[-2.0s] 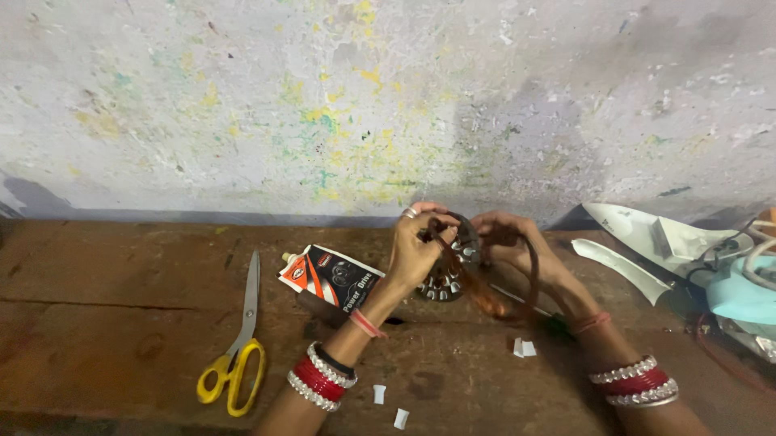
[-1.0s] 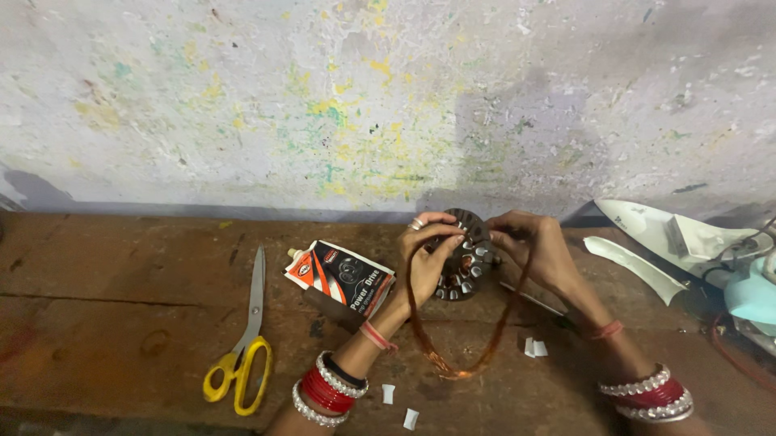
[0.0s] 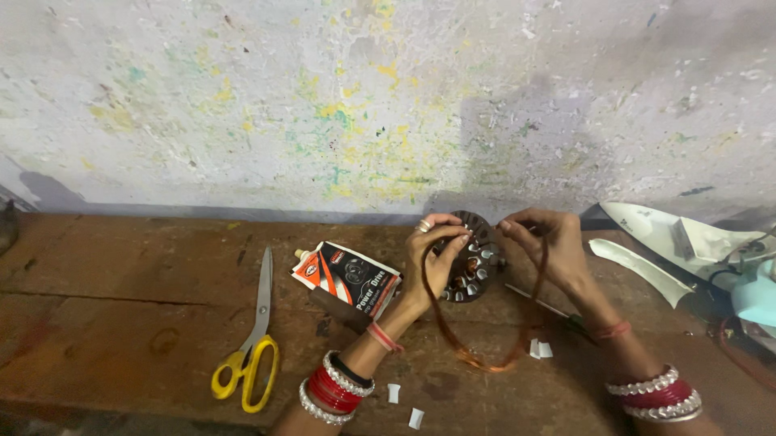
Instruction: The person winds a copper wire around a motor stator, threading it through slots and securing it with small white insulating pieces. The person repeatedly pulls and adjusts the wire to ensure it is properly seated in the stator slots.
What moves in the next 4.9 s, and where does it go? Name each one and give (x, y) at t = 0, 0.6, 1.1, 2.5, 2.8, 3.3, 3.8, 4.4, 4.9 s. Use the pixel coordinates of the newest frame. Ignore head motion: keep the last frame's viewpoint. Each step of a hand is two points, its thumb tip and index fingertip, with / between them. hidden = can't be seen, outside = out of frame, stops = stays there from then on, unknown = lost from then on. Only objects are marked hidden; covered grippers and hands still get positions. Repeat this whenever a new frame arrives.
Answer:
copper wire coil: (523, 335) (503, 341) (494, 336) (527, 342) (527, 338) (533, 342) (533, 337) (536, 339) (515, 339)

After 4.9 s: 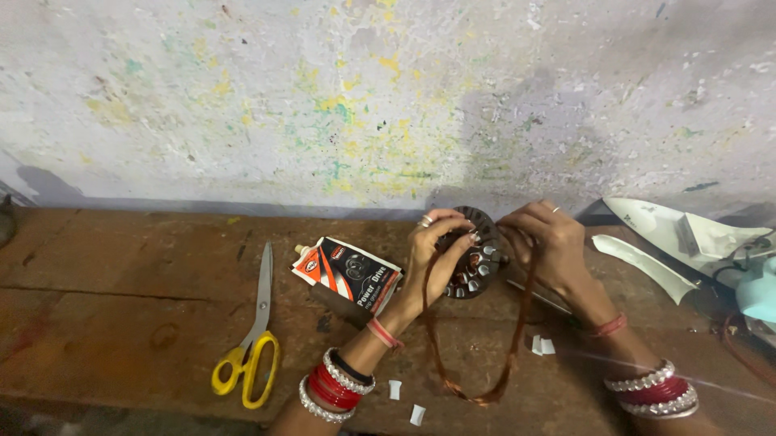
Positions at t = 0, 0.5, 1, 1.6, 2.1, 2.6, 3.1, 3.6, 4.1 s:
copper wire coil: (518, 337) (511, 323) (531, 334) (504, 331) (516, 325) (501, 333) (548, 334) (534, 332) (549, 333)
left hand: (470, 239)/(469, 226) (464, 235)/(466, 230) (480, 246)/(468, 235) (459, 237)/(459, 236) (461, 239)/(465, 239) (466, 237)/(470, 236) (472, 240)/(472, 241) (462, 235)/(466, 233) (473, 242)/(472, 243)
right hand: (507, 227)/(504, 222) (514, 246)/(502, 235) (503, 239)/(499, 234) (501, 235)/(495, 228) (501, 237)/(494, 231) (504, 238)/(499, 228) (501, 233)/(498, 231) (507, 233)/(508, 230) (508, 225)/(505, 225)

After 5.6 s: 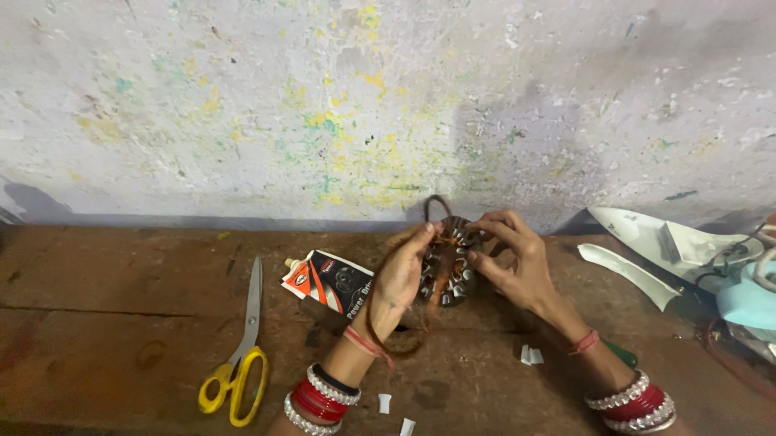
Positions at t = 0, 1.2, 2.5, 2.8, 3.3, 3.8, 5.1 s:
copper wire coil: (436, 293) (434, 300) (415, 262) (452, 310) (475, 330) (494, 344) (495, 340)
left hand: (426, 228)/(438, 226) (433, 229)/(438, 221) (380, 202)/(380, 201) (420, 239)/(408, 183) (454, 255)/(457, 245) stops
right hand: (473, 257)/(472, 226) (442, 258)/(445, 236) (479, 243)/(471, 240) (477, 241)/(471, 236) (478, 248)/(473, 240) (485, 258)/(478, 248) (499, 257)/(499, 256)

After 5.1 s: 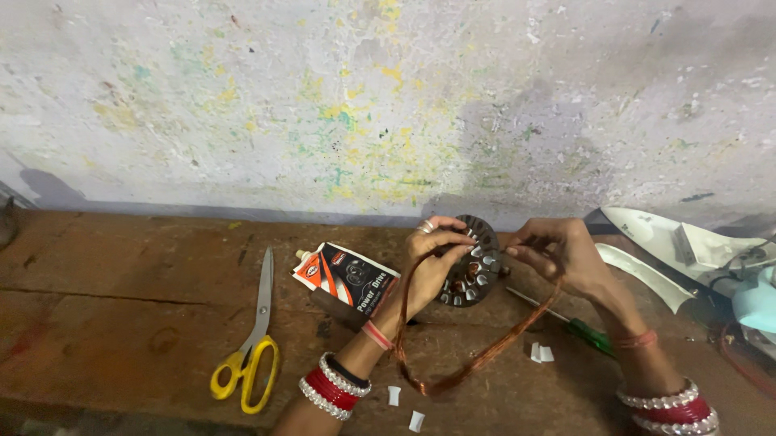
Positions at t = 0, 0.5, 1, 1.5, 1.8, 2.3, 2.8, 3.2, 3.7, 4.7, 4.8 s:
copper wire coil: (509, 338) (518, 336) (527, 331) (535, 327) (540, 328) (556, 328) (558, 321) (561, 321) (565, 322) (565, 316) (561, 318)
left hand: (467, 250)/(471, 241) (464, 248)/(470, 239) (464, 244)/(468, 240) (465, 241)/(468, 233) (464, 243)/(465, 236) (468, 240)/(469, 237) (470, 238)/(473, 229) (468, 237)/(472, 232) (470, 238)/(474, 230) (486, 223)/(490, 218) (482, 223)/(486, 216)
right hand: (515, 255)/(514, 253) (531, 255)/(528, 253) (539, 245)/(539, 246) (545, 242)/(548, 245) (547, 238)/(546, 237) (558, 228)/(553, 226) (554, 228)/(550, 224) (549, 235)/(545, 232) (551, 234)/(548, 230) stops

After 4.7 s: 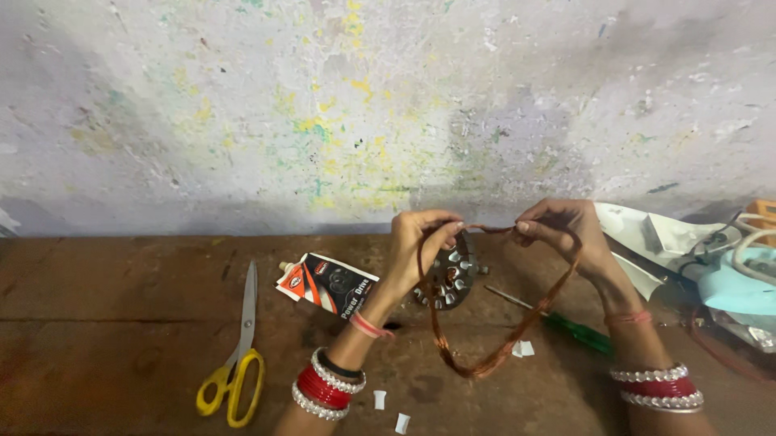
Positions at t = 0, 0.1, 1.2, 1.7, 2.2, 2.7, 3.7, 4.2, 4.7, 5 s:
copper wire coil: (537, 310) (534, 313) (573, 148) (534, 127) (512, 121) (509, 126) (497, 123) (503, 122) (509, 121) (515, 126)
left hand: (457, 226)/(461, 220) (453, 225)/(457, 218) (456, 149)/(472, 169) (420, 132)/(435, 141) (402, 131)/(416, 133) (393, 135)/(405, 137) (403, 132)/(419, 133) (444, 138)/(467, 140) (438, 138)/(458, 138) (456, 145)/(473, 147)
right hand: (523, 228)/(521, 226) (523, 228)/(521, 226) (517, 232)/(514, 235) (520, 229)/(519, 233) (537, 203)/(494, 211) (501, 256)/(479, 240) (544, 220)/(545, 199) (488, 188)/(480, 167) (477, 220)/(469, 216) (485, 232)/(483, 220)

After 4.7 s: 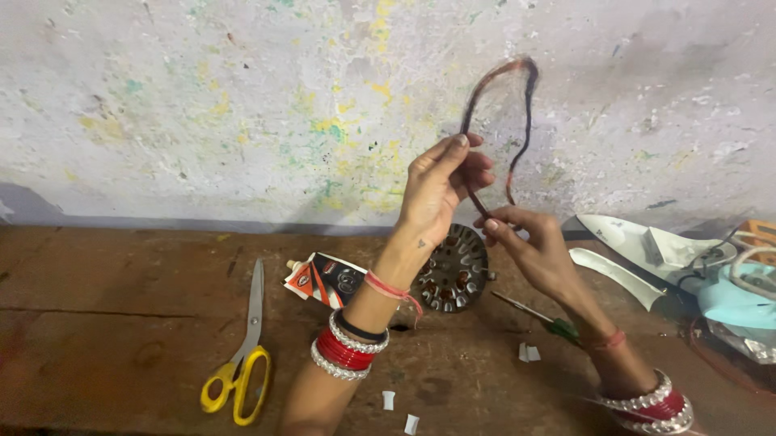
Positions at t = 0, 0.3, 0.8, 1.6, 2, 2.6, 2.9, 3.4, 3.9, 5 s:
round metal motor stator: (452, 269) (452, 269) (452, 269) (452, 271) (439, 270) (469, 266) (482, 265) (486, 262) (483, 253) (483, 253)
copper wire coil: (527, 131) (532, 136) (547, 145) (561, 135) (543, 131) (474, 124) (427, 149) (449, 151) (462, 152) (472, 162)
left hand: (458, 143)/(477, 144) (475, 151)/(491, 154) (480, 158)/(495, 164) (457, 143)/(474, 143) (435, 135)/(450, 133) (377, 135)/(390, 133) (366, 162)/(377, 160) (348, 187)/(356, 185) (352, 196)/(362, 195) (374, 201)/(384, 200)
right hand: (488, 225)/(479, 221) (494, 238)/(492, 226) (510, 239)/(504, 232) (493, 280)/(485, 268) (476, 277)/(465, 253) (495, 254)/(479, 239) (510, 249)/(504, 241) (530, 241)/(510, 214) (548, 222)/(533, 238) (469, 252)/(449, 251)

